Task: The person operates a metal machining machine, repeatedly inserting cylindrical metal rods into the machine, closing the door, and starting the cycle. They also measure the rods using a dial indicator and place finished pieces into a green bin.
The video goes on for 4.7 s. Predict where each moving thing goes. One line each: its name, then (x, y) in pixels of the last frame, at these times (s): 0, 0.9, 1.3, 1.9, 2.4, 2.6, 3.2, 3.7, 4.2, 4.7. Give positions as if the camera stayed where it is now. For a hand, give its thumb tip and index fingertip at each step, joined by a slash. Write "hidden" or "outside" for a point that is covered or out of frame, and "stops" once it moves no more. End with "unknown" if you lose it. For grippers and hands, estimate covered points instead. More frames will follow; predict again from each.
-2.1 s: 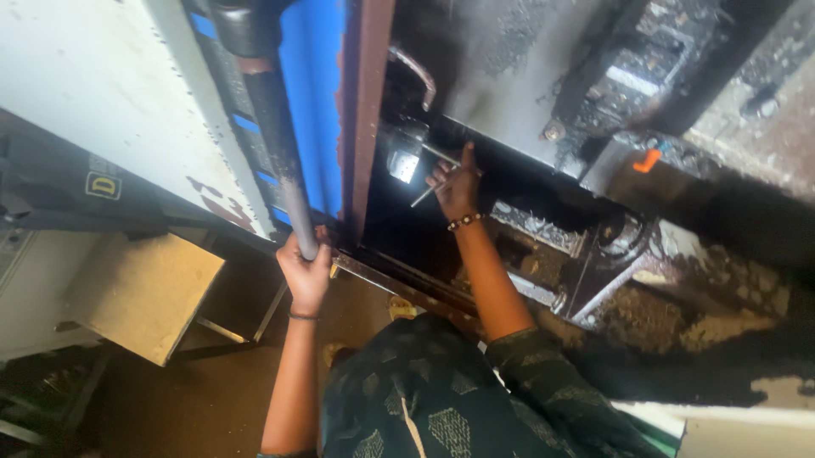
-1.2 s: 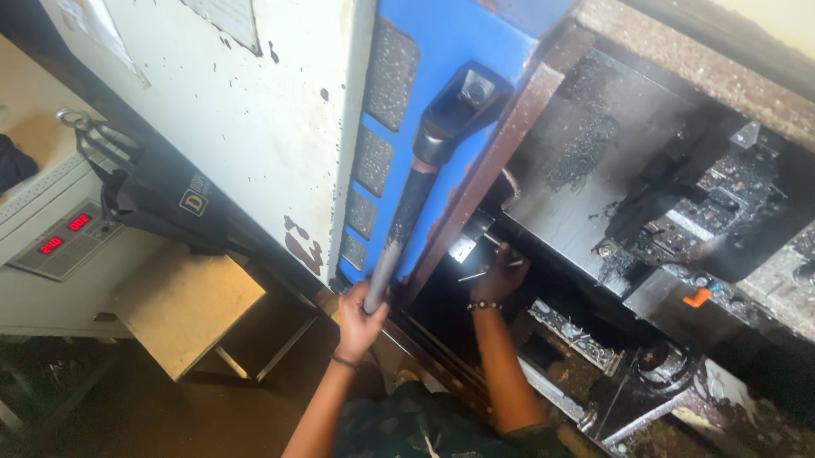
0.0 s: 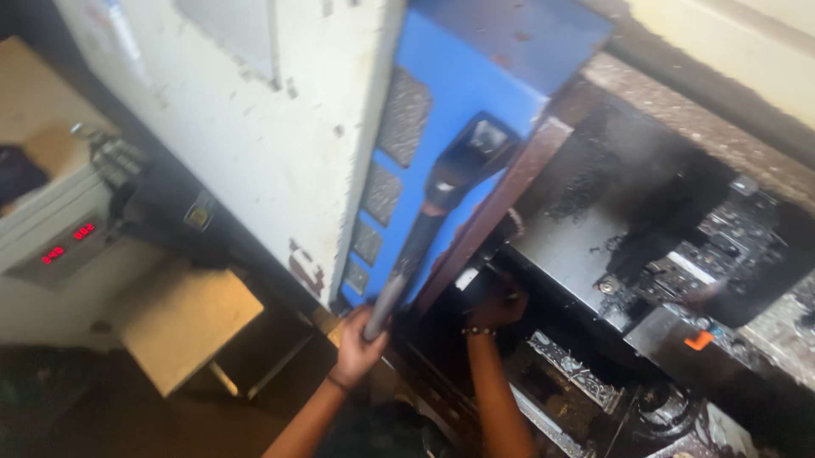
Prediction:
bright blue sliding machine door with grid window: (414, 184) (412, 222) (384, 235) (418, 300) (296, 335) stops
machined steel rod: hidden (496, 439) outside outside outside outside outside outside outside outside
left hand: (385, 328)/(384, 319) (401, 313)/(396, 288) (402, 312)/(374, 268) (448, 369)/(440, 325) outside outside outside outside outside outside
right hand: (511, 271)/(512, 275) (526, 393)/(512, 383) outside outside outside outside outside outside outside outside

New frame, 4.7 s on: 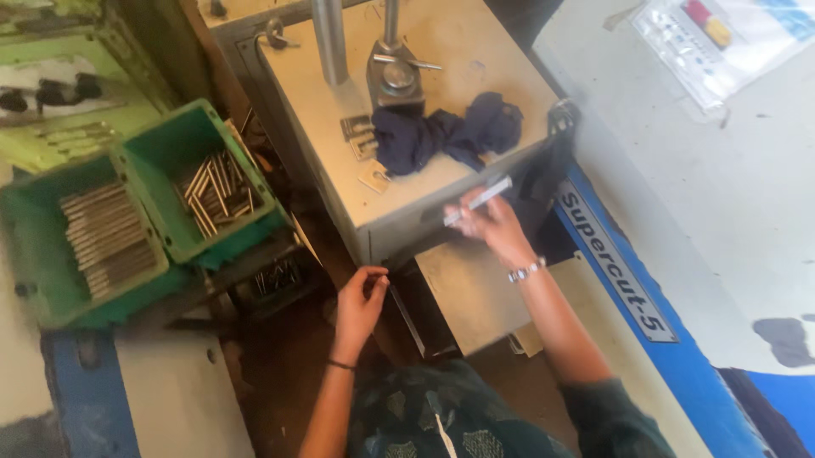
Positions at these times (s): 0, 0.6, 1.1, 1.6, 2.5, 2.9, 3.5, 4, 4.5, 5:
machined steel rod: (478, 201) (427, 79) (420, 84) (412, 78) (414, 79) (414, 78) (417, 168) (394, 173) (441, 154) (388, 163)
light square slotted snap gauge: (374, 178) (374, 178) (374, 178) (374, 178) (374, 178) (374, 178) (350, 165) (350, 149) (371, 157) (371, 157)
dark slotted snap gauge: (357, 127) (357, 127) (357, 127) (357, 127) (357, 127) (357, 127) (357, 127) (357, 127) (361, 124) (376, 158)
left hand: (382, 276)/(380, 269) (391, 210)/(383, 177) (396, 211)/(386, 188) (387, 204)/(379, 178) (380, 206)/(372, 176) (374, 213)/(369, 173) (353, 180)/(352, 183) (357, 169)/(358, 171) (361, 165)/(360, 139) (377, 178)/(365, 155)
right hand: (465, 209)/(466, 202) (417, 92)/(420, 78) (409, 97)/(417, 89) (403, 90)/(413, 76) (403, 92)/(412, 78) (403, 90)/(413, 79) (408, 176)/(406, 171) (407, 182)/(411, 176) (443, 162)/(449, 153) (395, 173)/(399, 163)

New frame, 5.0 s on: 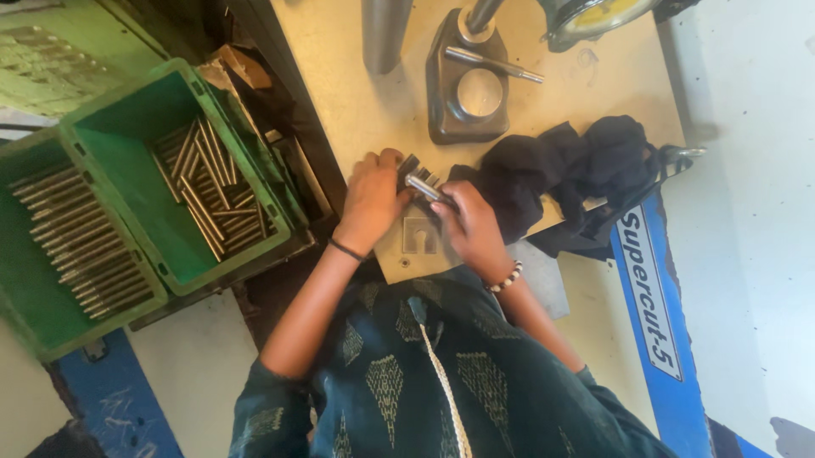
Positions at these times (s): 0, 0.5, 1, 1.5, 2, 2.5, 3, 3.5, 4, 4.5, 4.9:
machined steel rod: (429, 191) (438, 196) (434, 226) (480, 209) (522, 160) (510, 91) (507, 71) (503, 63) (503, 67) (499, 69) (499, 76)
dark slotted snap gauge: (414, 176) (418, 211) (425, 233) (424, 205) (406, 164) (403, 158) stops
left hand: (411, 191)/(399, 158) (406, 187)/(415, 183) (433, 205)/(448, 212) (428, 184)/(435, 184) (412, 178)/(399, 141) (400, 188)/(396, 154) (396, 186)/(395, 157) (395, 186)/(394, 155) (392, 188)/(392, 159) stops
right hand: (437, 207)/(443, 194) (449, 207)/(440, 207) (452, 231)/(451, 248) (463, 216)/(460, 222) (505, 161)/(502, 147) (498, 102)/(508, 82) (489, 93)/(509, 60) (483, 86)/(506, 50) (478, 89)/(500, 62) (477, 89)/(498, 64) (476, 94)/(496, 79)

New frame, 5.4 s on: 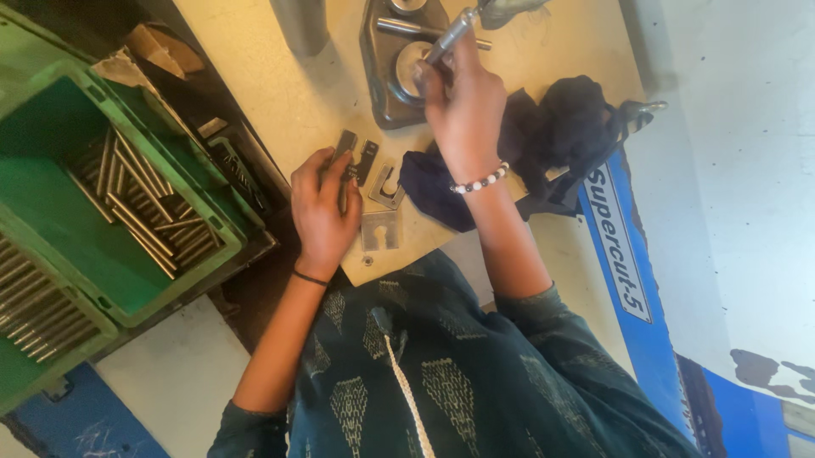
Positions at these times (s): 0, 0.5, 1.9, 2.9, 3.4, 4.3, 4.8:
machined steel rod: (444, 42) (461, 83) hidden (527, 99) (469, 50) (469, 60) (491, 93)
dark navy cloth rag: (512, 150) (512, 150) (511, 122) (506, 162) (516, 173) stops
left hand: (350, 184)/(346, 154) (407, 197)/(402, 158) (434, 106)/(448, 60) (462, 233)/(477, 198) (460, 267)/(473, 219) (446, 260)/(456, 218) (449, 262)/(459, 222)
right hand: (424, 66)/(448, 29) (440, 106)/(457, 88) (732, 228)/(728, 206) (481, 112)/(487, 96) (447, 76)/(454, 53) (450, 93)/(463, 75) (493, 92)/(504, 80)

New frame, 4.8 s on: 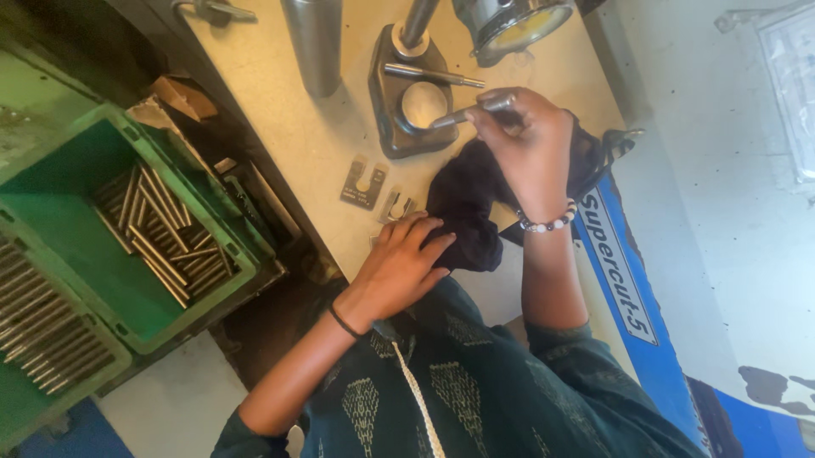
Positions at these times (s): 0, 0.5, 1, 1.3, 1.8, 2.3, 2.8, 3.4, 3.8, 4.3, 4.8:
machined steel rod: (471, 111) (452, 95) (449, 82) (446, 78) (440, 78) (443, 66) (438, 60) hidden hidden hidden hidden
left hand: (443, 273)/(451, 234) (438, 269)/(444, 229) (436, 268)/(440, 229) (436, 269)/(441, 230) (434, 269)/(440, 231) (402, 264)/(394, 236) (365, 290)/(346, 267) (267, 406)/(240, 398) outside outside outside
right hand: (473, 112)/(483, 102) (426, 117)/(437, 106) (427, 106)/(437, 98) (425, 101)/(435, 93) (421, 100)/(431, 92) (426, 90)/(434, 78) (421, 127)/(447, 84) (224, 247)/(208, 231) (188, 198)/(183, 182) (165, 195)/(156, 179) (96, 240)/(75, 217)

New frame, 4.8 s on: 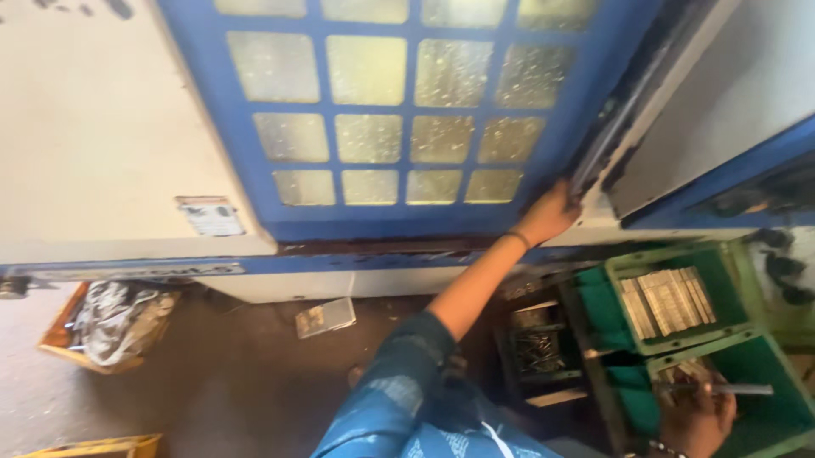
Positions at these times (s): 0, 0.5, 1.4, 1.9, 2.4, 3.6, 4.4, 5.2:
blue sliding machine door with yellowish window panes: (401, 114) (386, 124) (254, 127) (214, 137) (184, 171) (154, 163) (173, 187) (183, 164)
plain steel rod blank: (726, 388) (588, 360) (465, 253) (375, 170) (379, 166) (356, 144) (358, 148) (353, 142)
machined steel rod: hidden hidden (357, 124) (357, 124) (387, 137) (381, 132) (358, 155) (395, 160)
left hand: (585, 199)/(571, 183) (531, 199)/(515, 187) (328, 203)/(316, 201) (313, 228)/(305, 231) (304, 246)/(300, 248) (288, 249)/(280, 254) (301, 252)/(297, 258) (289, 236)/(282, 244)
right hand: (699, 379)/(715, 374) (582, 361)/(589, 346) (486, 230)/(463, 254) (364, 147)/(356, 150) (419, 137)/(396, 140) (353, 142)/(377, 134) (337, 185)/(373, 147) (382, 184)/(385, 172)

